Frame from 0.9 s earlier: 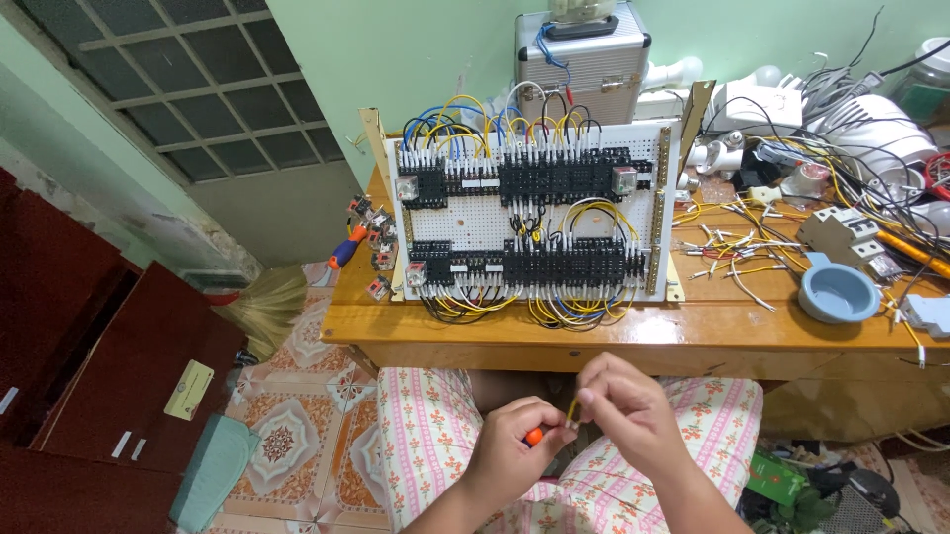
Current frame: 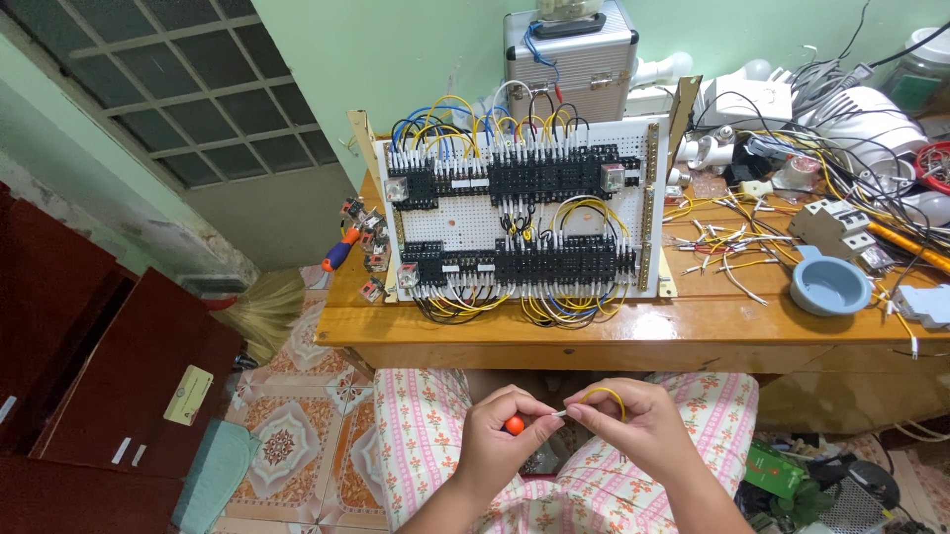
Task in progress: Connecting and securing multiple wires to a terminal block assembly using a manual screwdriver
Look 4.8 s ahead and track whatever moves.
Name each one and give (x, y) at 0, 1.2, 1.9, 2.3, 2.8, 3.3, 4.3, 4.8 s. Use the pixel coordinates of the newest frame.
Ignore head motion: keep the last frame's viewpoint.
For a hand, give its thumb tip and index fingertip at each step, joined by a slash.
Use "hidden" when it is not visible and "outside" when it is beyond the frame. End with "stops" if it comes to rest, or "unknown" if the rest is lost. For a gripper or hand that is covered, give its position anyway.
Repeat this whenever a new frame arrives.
short yellow wire: (606, 390) (588, 424) (591, 402) (594, 391) (595, 396) (587, 426) (603, 68) (608, 71)
left hand: (558, 418)/(551, 419) (556, 423)/(546, 430) (557, 427)/(541, 439) (556, 426)/(547, 428) (557, 425)/(545, 431) (555, 421)/(550, 422) unknown
right hand: (571, 411)/(571, 410) (556, 425)/(555, 413) (556, 423)/(552, 424) (559, 416)/(560, 424) (558, 421)/(556, 422) (559, 424)/(554, 410) (592, 105)/(594, 112) (591, 113)/(591, 118)

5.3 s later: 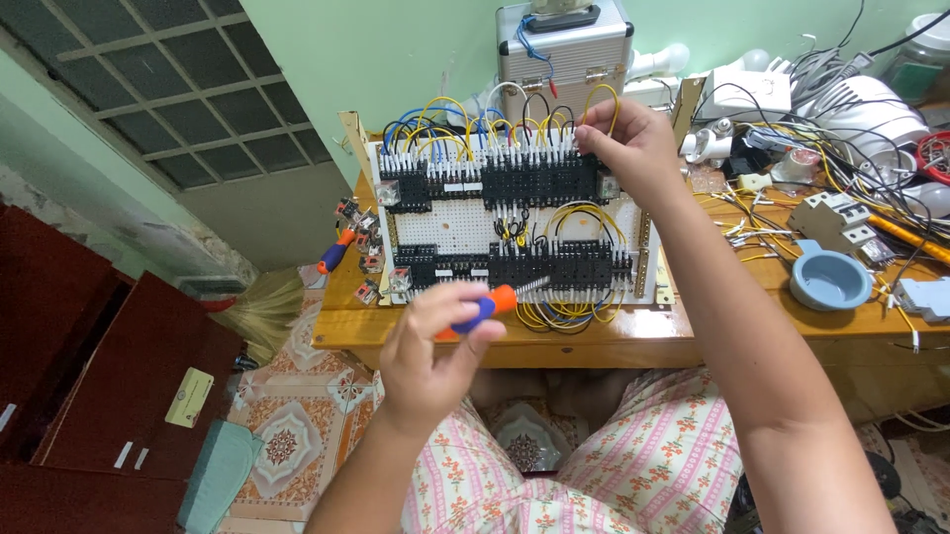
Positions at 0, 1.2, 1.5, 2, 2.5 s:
short yellow wire: (604, 86) (586, 107) (587, 107) (589, 102) (596, 97)
orange and blue screwdriver: (494, 303) hidden hidden (594, 169) (589, 175)
left hand: (499, 338)/(469, 309) (566, 201)/(577, 179) (606, 179)/(630, 155) (601, 177)/(599, 156) (615, 189)/(620, 145)

